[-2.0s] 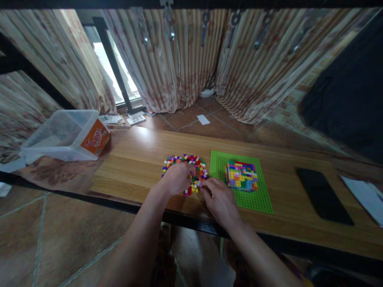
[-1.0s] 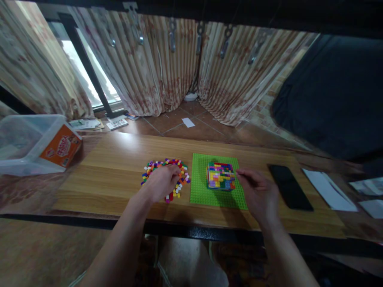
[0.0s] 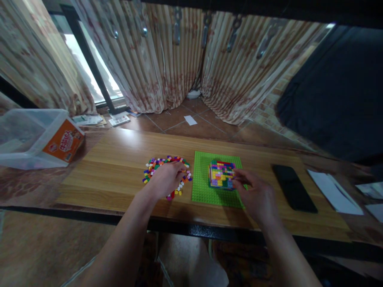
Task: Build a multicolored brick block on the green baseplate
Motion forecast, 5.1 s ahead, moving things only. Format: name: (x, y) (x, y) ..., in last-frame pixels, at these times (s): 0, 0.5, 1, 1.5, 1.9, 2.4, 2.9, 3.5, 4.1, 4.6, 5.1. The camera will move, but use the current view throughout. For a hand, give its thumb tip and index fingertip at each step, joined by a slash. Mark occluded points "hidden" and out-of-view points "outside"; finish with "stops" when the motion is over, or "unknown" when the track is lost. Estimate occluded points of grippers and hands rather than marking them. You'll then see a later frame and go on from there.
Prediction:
pile of loose multicolored bricks: (171, 171) (171, 171) (171, 171) (171, 171) (171, 171) (164, 176) (161, 177) (162, 172) stops
small purple brick: hidden hidden hidden hidden hidden hidden hidden (181, 165) (193, 174) (235, 176) (233, 177)
left hand: (181, 173)/(184, 178) (182, 173)/(185, 177) (183, 173)/(185, 177) (177, 171)/(178, 176) (153, 162)/(158, 161) (149, 173)/(155, 164) (152, 170)/(159, 169) (156, 163)/(160, 163) (194, 171)/(190, 180) (205, 173)/(200, 181) (202, 172)/(200, 179)
right hand: (234, 178)/(232, 172) (233, 173)/(235, 168) (231, 175)/(231, 166) (212, 179)/(207, 173) (192, 181)/(185, 169) (189, 172)/(182, 156) (184, 176)/(172, 163) (185, 168)/(178, 164) (197, 177)/(192, 175) (238, 179)/(237, 178) (234, 179)/(234, 178)

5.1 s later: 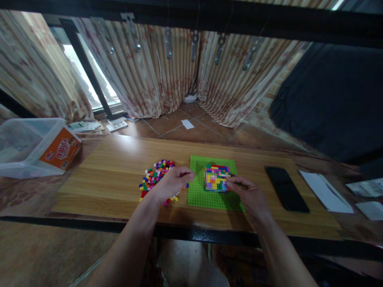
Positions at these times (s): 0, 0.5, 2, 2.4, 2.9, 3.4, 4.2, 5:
small white brick: hidden hidden (184, 192) (237, 180) (230, 181) (232, 180) (227, 181) hidden
left hand: (196, 176)/(194, 183) (193, 175)/(192, 180) (172, 161)/(172, 162) (176, 160)/(175, 163) (176, 161)/(175, 164) (176, 161)/(174, 163) (175, 161)/(173, 163) (146, 175)/(147, 171)
right hand: (227, 182)/(228, 181) (230, 181)/(232, 180) (184, 195)/(182, 197) (237, 180)/(235, 178) (229, 181)/(230, 181) (233, 178)/(231, 180) (226, 179)/(228, 180) (185, 193)/(181, 184)

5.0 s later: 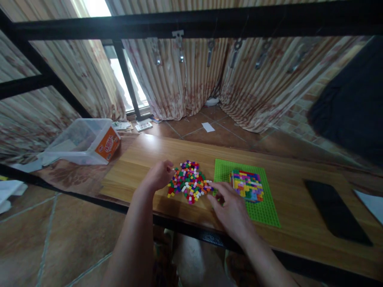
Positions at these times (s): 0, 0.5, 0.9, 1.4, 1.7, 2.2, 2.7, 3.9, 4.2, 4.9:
pile of loose multicolored bricks: (189, 181) (189, 181) (186, 179) (187, 178) (188, 178) (188, 178) (191, 173) stops
handful of green, red and pink bricks: hidden hidden hidden hidden hidden hidden (179, 170) (208, 177) (211, 175) (208, 169)
small orange brick: hidden hidden hidden hidden hidden hidden hidden (216, 177) (232, 175) (262, 185)
small magenta brick: hidden hidden hidden hidden hidden hidden hidden hidden (219, 179) (215, 171)
left hand: (174, 172)/(174, 168) (173, 195)/(176, 179) unknown
right hand: (212, 194)/(207, 185) (211, 193)/(204, 179) (197, 185)/(191, 177) (189, 203)/(185, 189) (190, 210)/(184, 193) (194, 198)/(191, 185) (199, 199)/(198, 186) (217, 178)/(214, 179) (233, 175)/(231, 172) (269, 191)/(261, 187)

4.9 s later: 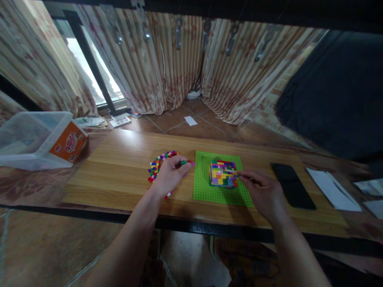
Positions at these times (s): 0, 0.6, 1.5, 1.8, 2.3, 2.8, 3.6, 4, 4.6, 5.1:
handful of green, red and pink bricks: (186, 163) (185, 161) (189, 164) (199, 167) (211, 171) (202, 168) (198, 166) (198, 166) (203, 170) (210, 174)
small magenta brick: (193, 164) (192, 163) (197, 166) (206, 169) (217, 175) (242, 174) (234, 179) (234, 179) hidden hidden
left hand: (193, 165)/(190, 168) (194, 163)/(191, 166) (199, 166)/(195, 170) (208, 171)/(204, 173) (219, 174)/(217, 176) (210, 171)/(207, 173) (207, 169)/(203, 173) (206, 169)/(203, 173) (210, 173)/(207, 173) (218, 177)/(213, 175)
right hand: (241, 177)/(235, 174) (240, 182)/(237, 181) (236, 181)/(236, 180) (237, 175)/(236, 174) (219, 176)/(216, 176) (242, 176)/(244, 175) (233, 180)/(234, 179) (232, 183)/(238, 179) (238, 171)/(240, 172) (217, 175)/(214, 177)

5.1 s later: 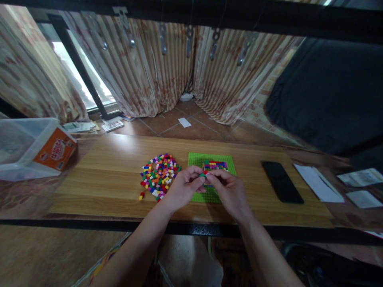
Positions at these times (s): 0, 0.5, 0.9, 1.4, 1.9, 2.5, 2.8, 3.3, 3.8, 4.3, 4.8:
handful of green, red and pink bricks: (202, 175) (202, 174) (199, 172) (194, 170) (195, 170) (199, 174) (203, 177) (206, 179) (206, 179) (195, 173) (195, 173)
small pink brick: (205, 176) (206, 178) (220, 172) (223, 178) (223, 180) (223, 179) hidden hidden hidden hidden hidden
small red brick: hidden (204, 174) (201, 171) (196, 169) (197, 170) (201, 173) (205, 176) (210, 176) (215, 175) (221, 177) (221, 178)
left hand: (209, 178)/(205, 176) (209, 178)/(206, 180) (204, 174)/(201, 177) (199, 172)/(196, 175) (199, 174)/(197, 175) (202, 179)/(201, 179) (207, 182)/(206, 181) (212, 183)/(209, 185) (210, 182)/(209, 183) (199, 177)/(198, 175) (198, 177)/(198, 175)
right hand: (208, 176)/(206, 178) (206, 177)/(204, 182) (221, 174)/(221, 174) (223, 181)/(224, 181) (222, 180)/(226, 179) (222, 180)/(225, 179) (215, 177)/(212, 175) (210, 177)/(208, 182) (215, 176)/(213, 178) (223, 179)/(222, 180) (222, 179)/(224, 179)

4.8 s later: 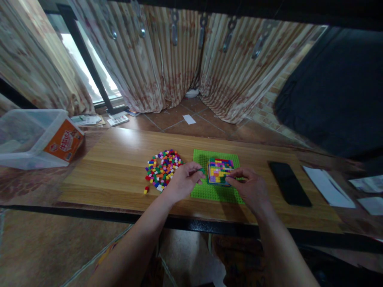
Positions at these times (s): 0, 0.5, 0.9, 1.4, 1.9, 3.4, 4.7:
handful of green, red and pink bricks: (200, 170) (205, 172) (209, 172) (211, 175) (205, 173) (203, 171) (200, 167)
small green brick: hidden hidden (211, 173) (213, 175) (226, 175) (221, 174) hidden
left hand: (204, 174)/(204, 172) (207, 176)/(205, 173) (213, 176)/(210, 174) (215, 177)/(212, 175) (205, 175)/(206, 174) (207, 175)/(205, 171) (204, 170)/(204, 167)
right hand: (227, 177)/(229, 178) (226, 177)/(231, 180) (215, 175)/(213, 175) (216, 176)/(214, 180) (227, 177)/(226, 176) (223, 174)/(229, 174) (230, 174)/(226, 174)

